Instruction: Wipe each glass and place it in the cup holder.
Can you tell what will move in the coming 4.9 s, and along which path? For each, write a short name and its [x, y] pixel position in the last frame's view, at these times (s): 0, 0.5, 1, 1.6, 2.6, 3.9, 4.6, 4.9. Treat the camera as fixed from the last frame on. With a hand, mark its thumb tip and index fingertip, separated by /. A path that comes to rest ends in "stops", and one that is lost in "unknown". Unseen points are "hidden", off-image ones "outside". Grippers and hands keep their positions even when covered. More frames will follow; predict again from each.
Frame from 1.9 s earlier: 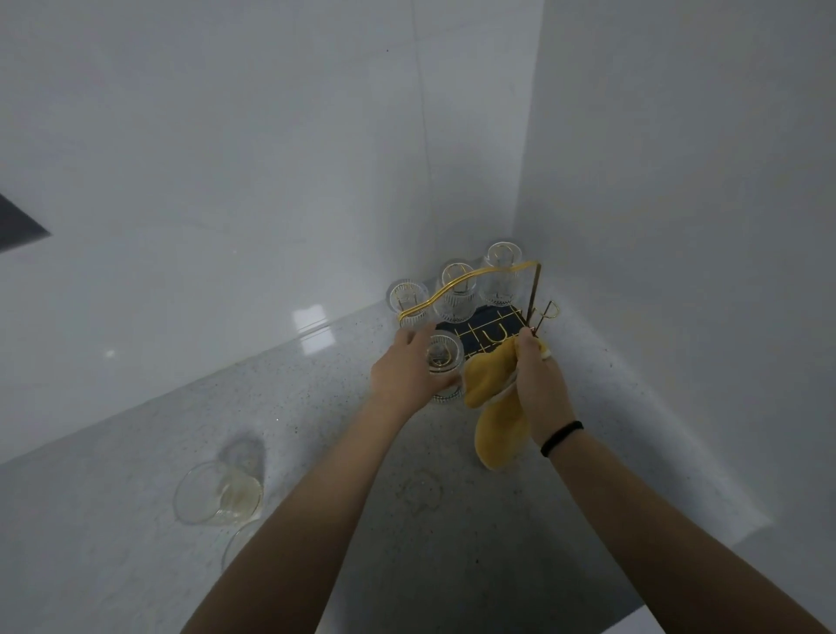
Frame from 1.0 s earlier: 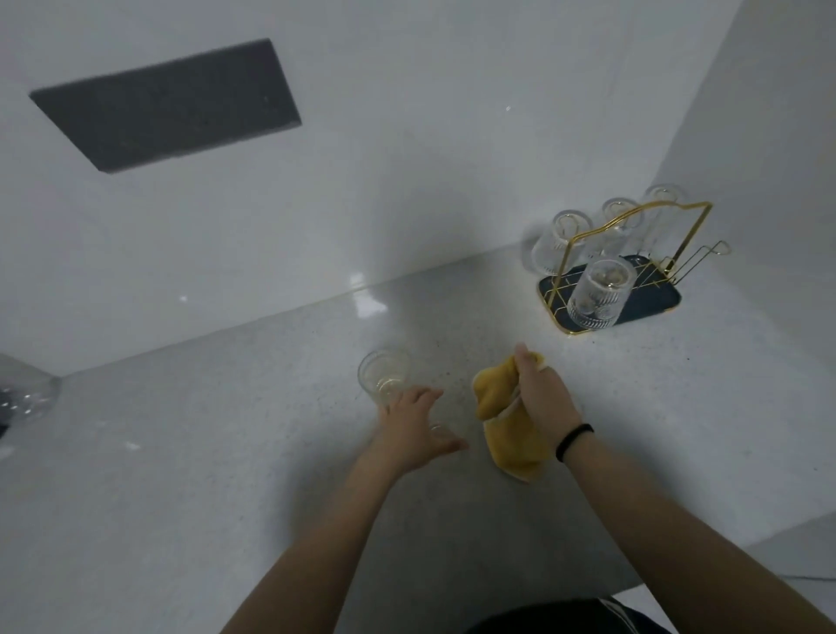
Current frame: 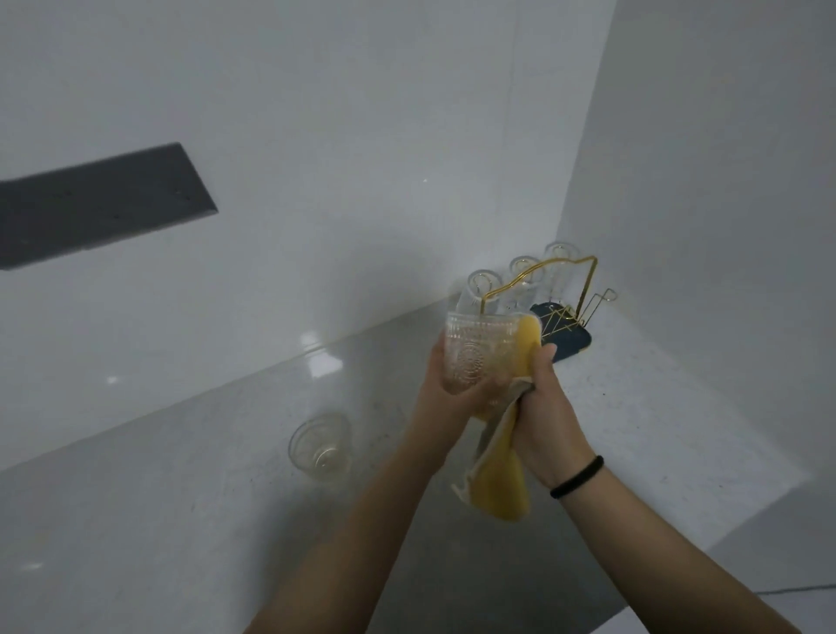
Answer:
yellow and grey cloth: [504, 438] [538, 317] [548, 352] [595, 291] [588, 290] [562, 317] [556, 356] [573, 316]
ribbed clear glass: [478, 356] [510, 308] [533, 325] [559, 299] [553, 303] [543, 313] [559, 310] [552, 301]
left hand: [510, 373]/[471, 334] [512, 314]/[493, 322] [514, 320]/[525, 330] [528, 310]/[524, 319] [542, 307]/[525, 301] [551, 308]/[525, 302] [534, 299]/[506, 295] [523, 298]/[531, 304]
right hand: [540, 341]/[483, 346] [550, 308]/[497, 335] [562, 279]/[515, 299] [602, 265]/[542, 272] [588, 261]/[541, 274] [588, 270]/[532, 280] [594, 276]/[543, 277] [612, 245]/[549, 268]

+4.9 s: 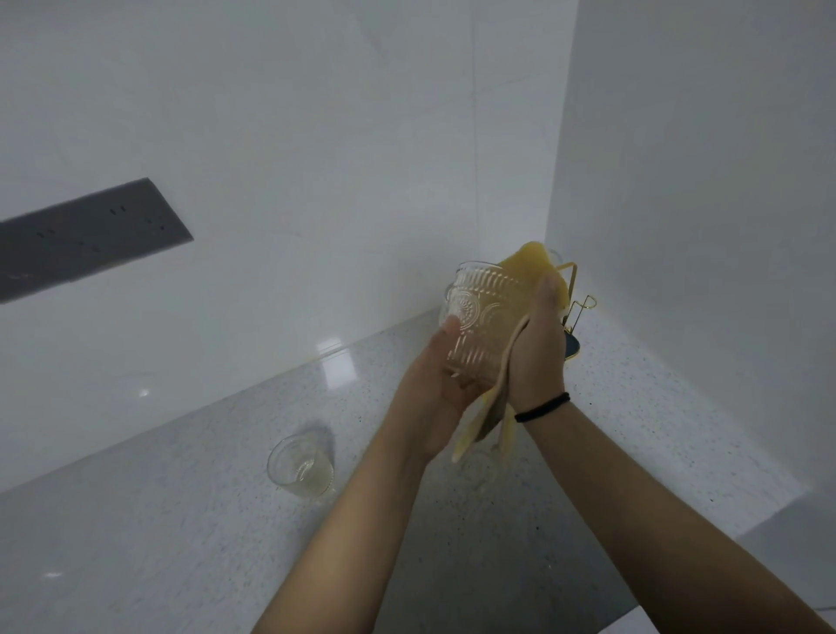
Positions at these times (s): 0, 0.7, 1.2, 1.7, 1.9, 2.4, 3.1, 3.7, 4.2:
yellow and grey cloth: [512, 333] [516, 334] [490, 385] [486, 386] [477, 401] [483, 396] [492, 386] [510, 415] [512, 413]
ribbed clear glass: [481, 322] [449, 330] [438, 353] [466, 372] [463, 392] [470, 386] [475, 374] [484, 366] [482, 363]
left hand: [462, 317]/[481, 320] [448, 339]/[427, 315] [433, 335]/[432, 336] [451, 342]/[463, 353] [455, 349]/[478, 382] [457, 338]/[461, 353] [453, 328]/[481, 347] [474, 349]/[465, 330] [465, 348]/[461, 333]
right hand: [544, 262]/[489, 285] [562, 241]/[502, 251] [464, 343]/[451, 343] [457, 422]/[436, 378] [469, 449]/[455, 422] [460, 438]/[445, 416] [473, 418]/[451, 389] [482, 398]/[455, 369] [481, 394]/[453, 366]

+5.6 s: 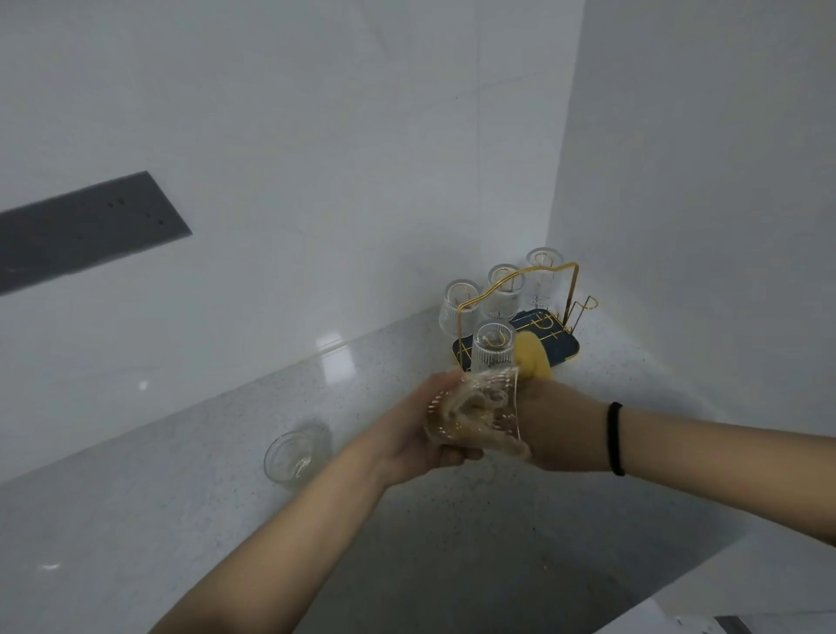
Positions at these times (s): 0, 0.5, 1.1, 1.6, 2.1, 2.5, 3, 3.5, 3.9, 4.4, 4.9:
yellow and grey cloth: [494, 408] [485, 416] [503, 421] [533, 345] [479, 374] [479, 382] [485, 369] [509, 337] [503, 359] [512, 402] [521, 380]
ribbed clear glass: [475, 410] [474, 410] [471, 442] [436, 352] [425, 337] [429, 327] [436, 333] [444, 340] [452, 394] [473, 421] [480, 383]
left hand: [470, 374]/[488, 409] [470, 367]/[483, 388] [501, 446]/[506, 389] [451, 332]/[456, 323] [447, 306]/[449, 330] [455, 298]/[471, 322] [452, 311]/[482, 328] [468, 323]/[489, 330] [488, 374]/[481, 349] [482, 376]/[492, 395] [463, 367]/[498, 376]
right hand: [496, 426]/[497, 432] [483, 455]/[473, 441] [498, 453]/[474, 424] [545, 314]/[511, 304] [494, 337]/[443, 336] [495, 332]/[441, 330] [504, 328]/[454, 322] [526, 301]/[472, 304] [521, 304]/[469, 313] [519, 314]/[505, 359] [543, 289]/[535, 346]

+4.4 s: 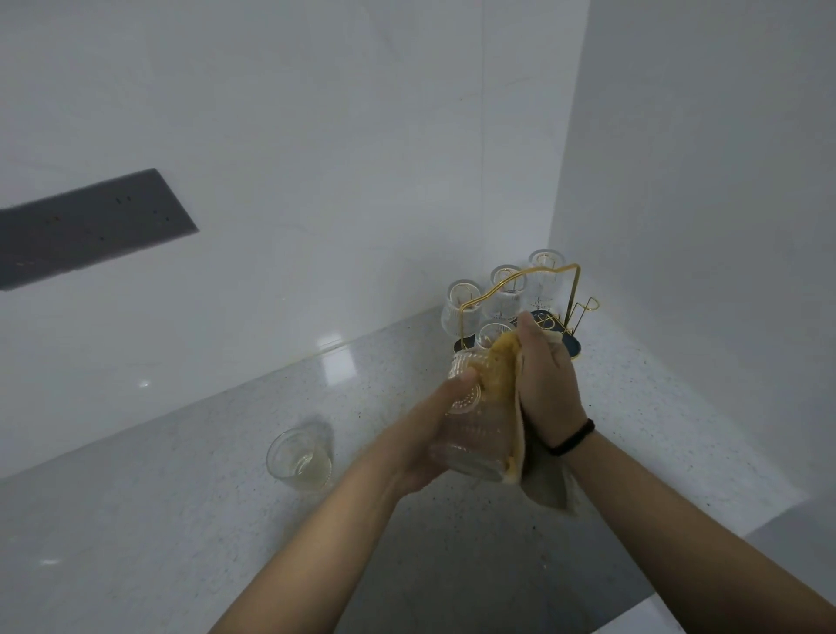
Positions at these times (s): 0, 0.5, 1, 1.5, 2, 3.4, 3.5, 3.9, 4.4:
yellow and grey cloth: [513, 399] [523, 377] [537, 369] [564, 364] [586, 351] [620, 354] [620, 356] [616, 363] [513, 412]
ribbed clear glass: [475, 416] [482, 379] [498, 364] [528, 356] [538, 330] [537, 338] stops
left hand: [485, 372]/[494, 392] [466, 363]/[500, 373] [479, 341]/[510, 356] [521, 334]/[515, 342] [565, 337]/[523, 323] [562, 336]/[543, 296] [566, 337]/[543, 297] [567, 324]/[542, 293] [452, 358]/[437, 345]
right hand: [521, 313]/[507, 357] [545, 288]/[537, 343] [568, 280]/[544, 327] [601, 272]/[572, 322] [617, 261]/[601, 308] [654, 292]/[637, 310] [654, 294]/[637, 312] [653, 300]/[632, 319] [540, 334]/[519, 358]

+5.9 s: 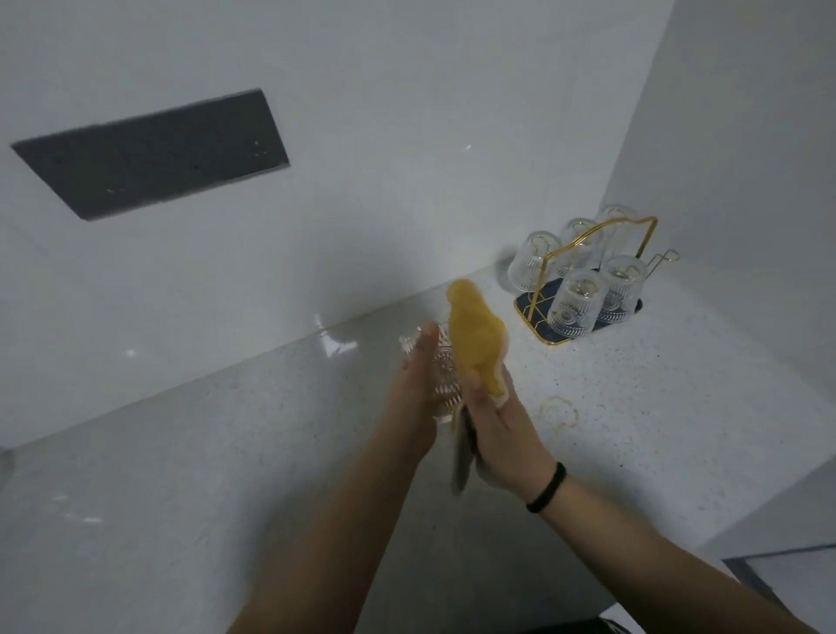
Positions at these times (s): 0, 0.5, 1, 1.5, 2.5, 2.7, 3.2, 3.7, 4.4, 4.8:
yellow and grey cloth: [474, 359] [517, 365] [527, 431] [550, 417] [544, 379] [538, 368] [541, 367] [540, 364] [553, 327] [547, 341]
ribbed clear glass: [435, 373] [471, 377] [505, 367] [523, 369] [505, 351] [502, 345] [509, 350] [508, 344] stops
left hand: [448, 322]/[464, 335] [492, 332]/[501, 342] [516, 313]/[526, 326] [547, 328]/[540, 342] [537, 319]/[520, 323] [508, 302]/[482, 306] [508, 299]/[498, 306] [533, 302]/[488, 292] [552, 320]/[518, 334] [517, 305]/[489, 321]
right hand: [466, 365]/[449, 370] [515, 323]/[475, 361] [559, 315]/[500, 334] [588, 305]/[522, 332] [573, 294]/[508, 314] [571, 288]/[502, 314] [577, 288]/[509, 311] [579, 280]/[504, 304] [564, 307]/[509, 309] [561, 314]/[500, 322]

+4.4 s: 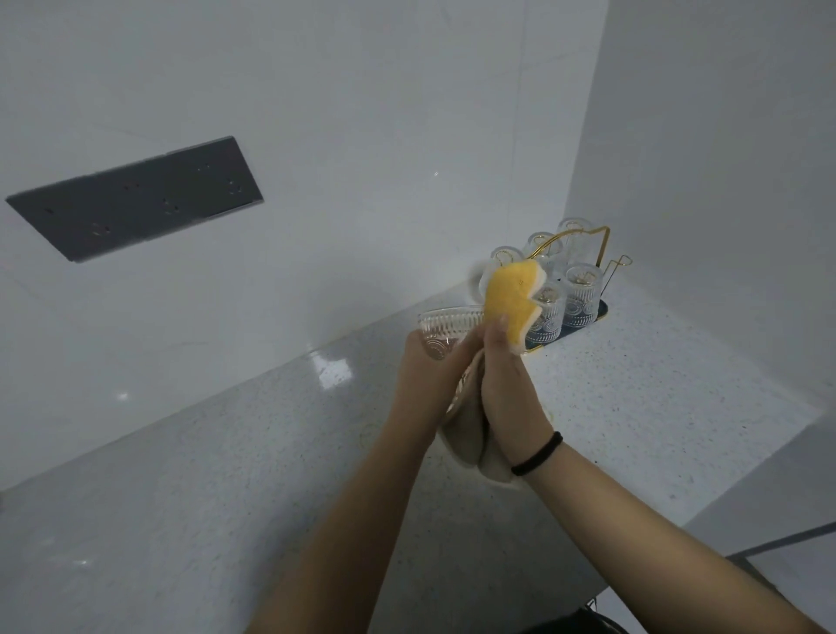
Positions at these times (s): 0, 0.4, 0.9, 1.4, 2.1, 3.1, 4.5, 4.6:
yellow and grey cloth: [496, 327] [493, 340] [513, 361] [518, 424] [493, 413] [507, 405] [515, 417] [516, 424]
ribbed clear glass: [451, 346] [457, 345] [472, 369] [471, 412] [485, 398] [494, 386] [482, 386] [481, 364]
left hand: [492, 319]/[472, 337] [463, 309]/[447, 328] [478, 342]/[482, 337] [510, 372]/[506, 387] [483, 353]/[484, 366] [481, 352]/[482, 358] [464, 340]/[489, 375] [486, 370]/[472, 350]
right hand: [499, 307]/[461, 314] [499, 313]/[454, 327] [520, 287]/[462, 310] [491, 415]/[464, 409] [475, 451]/[467, 446] [490, 436]/[466, 423] [483, 404]/[476, 409] [486, 377]/[472, 377]

